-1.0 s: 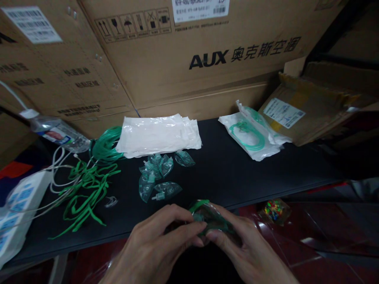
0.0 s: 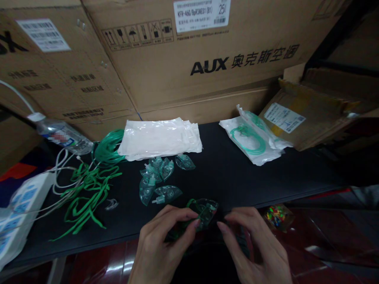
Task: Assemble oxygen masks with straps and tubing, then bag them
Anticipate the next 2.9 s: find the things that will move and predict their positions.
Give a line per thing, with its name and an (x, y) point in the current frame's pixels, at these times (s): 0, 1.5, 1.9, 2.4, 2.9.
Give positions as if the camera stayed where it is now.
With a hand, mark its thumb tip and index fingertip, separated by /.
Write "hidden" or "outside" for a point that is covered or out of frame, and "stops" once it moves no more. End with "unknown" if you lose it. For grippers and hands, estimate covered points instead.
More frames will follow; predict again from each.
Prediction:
clear oxygen mask with green strap: (201, 215) (196, 213) (197, 214) (192, 216) (212, 223)
left hand: (193, 221)/(198, 219) (184, 226)/(182, 215) (189, 228)/(190, 213) (181, 235)/(182, 224) (194, 245)/(207, 245)
right hand: (219, 225)/(220, 220) (217, 236)/(210, 238) (207, 229)/(198, 226) (210, 240)/(200, 247) (222, 224)/(206, 207)

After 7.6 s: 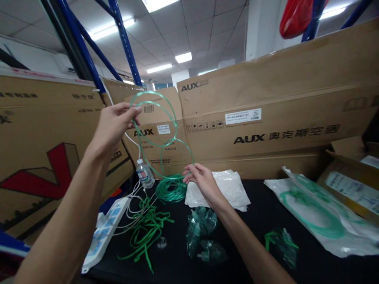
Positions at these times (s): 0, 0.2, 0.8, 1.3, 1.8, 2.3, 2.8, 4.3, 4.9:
coiled green oxygen tube: (161, 136) (168, 109) (272, 198) (279, 207) (293, 190) (285, 178) (292, 162) (297, 268) (281, 261)
left hand: (142, 106)/(140, 113) (135, 89)/(133, 89) (226, 192)/(226, 185) (257, 197)/(260, 196) (286, 169)/(276, 165) (283, 154)/(275, 173) (301, 133)/(299, 140) (258, 213)/(258, 234) (268, 229)/(270, 239)
right hand: (186, 165)/(184, 166) (223, 148)/(218, 152) (316, 150)/(296, 148) (279, 163)/(274, 169) (278, 149)/(270, 155) (284, 169)/(281, 157) (300, 155)/(285, 159) (325, 246)/(280, 219) outside/(272, 223)

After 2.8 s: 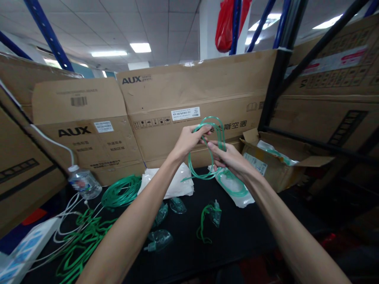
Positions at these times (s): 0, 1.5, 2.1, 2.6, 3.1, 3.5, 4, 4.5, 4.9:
clear oxygen mask with green strap: (214, 214) (214, 214) (214, 214) (213, 210) (218, 221) (224, 231) (214, 216) (216, 212) (219, 211)
coiled green oxygen tube: (207, 150) (208, 227) (200, 226) (199, 222) (209, 229) (204, 228) (207, 227) (207, 226) (208, 221)
left hand: (212, 128)/(212, 133) (188, 195)/(191, 212) (195, 205)/(198, 212) (190, 198)/(190, 207) (196, 211)/(194, 213) (194, 215)/(186, 209) (196, 217)/(196, 209) (196, 217)/(197, 217) (196, 232)/(201, 220)
right hand: (207, 144)/(205, 148) (218, 205)/(205, 195) (222, 253)/(200, 200) (207, 208)/(215, 206) unknown

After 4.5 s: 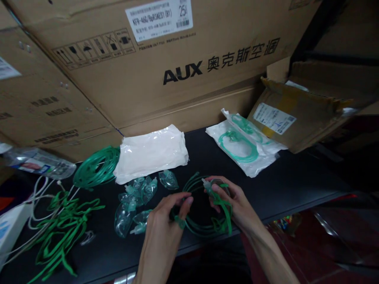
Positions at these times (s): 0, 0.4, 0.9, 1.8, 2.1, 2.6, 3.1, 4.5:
clear oxygen mask with green strap: (218, 196) (222, 195) (217, 199) (208, 207) (208, 207) (211, 202) (212, 200) (247, 269)
coiled green oxygen tube: (204, 207) (206, 208) (202, 207) (201, 210) (202, 210) (202, 210) (203, 210) (216, 233)
left hand: (189, 199)/(191, 195) (189, 233)/(197, 202) (188, 200)/(190, 197) (182, 203)/(192, 205) (185, 202)/(193, 209) (180, 195)/(186, 192) (177, 215)/(186, 202) outside/(221, 283)
right hand: (211, 185)/(206, 182) (215, 185)/(211, 182) (210, 195)/(206, 188) (201, 203)/(198, 202) (201, 205)/(200, 201) (204, 201)/(200, 193) (215, 195)/(207, 188) (244, 268)/(236, 253)

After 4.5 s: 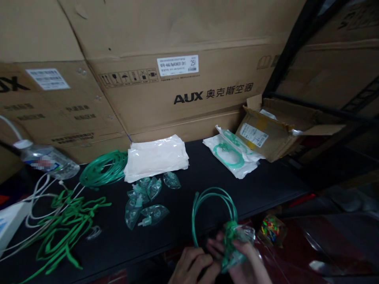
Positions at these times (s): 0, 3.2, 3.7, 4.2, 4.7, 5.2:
clear oxygen mask with green strap: (238, 241) (251, 251) (233, 248) (235, 275) (231, 261) (268, 247)
coiled green oxygen tube: (214, 221) (223, 267) (218, 266) (220, 272) (228, 268) (264, 265)
left hand: (212, 262)/(219, 262) (190, 259)/(207, 247) (202, 267)/(202, 249) outside outside (215, 224)/(220, 207)
right hand: (236, 241)/(230, 236) (245, 248)/(249, 265) (233, 262)/(228, 244) outside/(221, 259) (220, 272)/(220, 251) (255, 255)/(251, 260)

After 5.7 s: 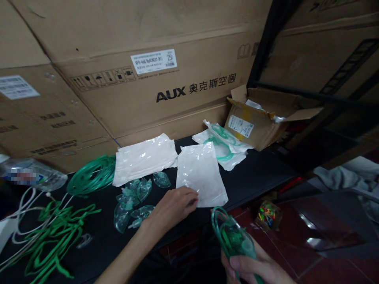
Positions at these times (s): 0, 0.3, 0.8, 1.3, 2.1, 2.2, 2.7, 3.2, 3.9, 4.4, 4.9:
clear oxygen mask with green strap: (237, 240) (216, 214) (211, 207) (212, 201) (196, 189) (195, 188) (203, 177) (203, 182) (207, 172) (219, 125) (219, 125)
coiled green oxygen tube: (233, 245) (221, 237) (220, 240) (226, 236) (202, 209) (201, 207) (199, 186) (198, 195) (207, 189) (220, 128) (222, 131)
white and clear plastic pouch: (201, 175) (200, 175) (194, 177) (202, 181) (199, 187) (198, 186) (203, 191) (204, 201) (215, 191) (225, 130) (226, 132)
left hand: (195, 201)/(199, 201) (192, 194)/(195, 194) (200, 204)/(203, 203) (204, 215)/(208, 214) (201, 208)/(208, 209) (200, 205)/(206, 206) (204, 217)/(210, 218) (203, 238)/(207, 233) (194, 183)/(195, 178) unknown
right hand: (231, 262)/(219, 238) (208, 227)/(209, 200) (203, 217)/(208, 191) (206, 215)/(212, 186) unknown

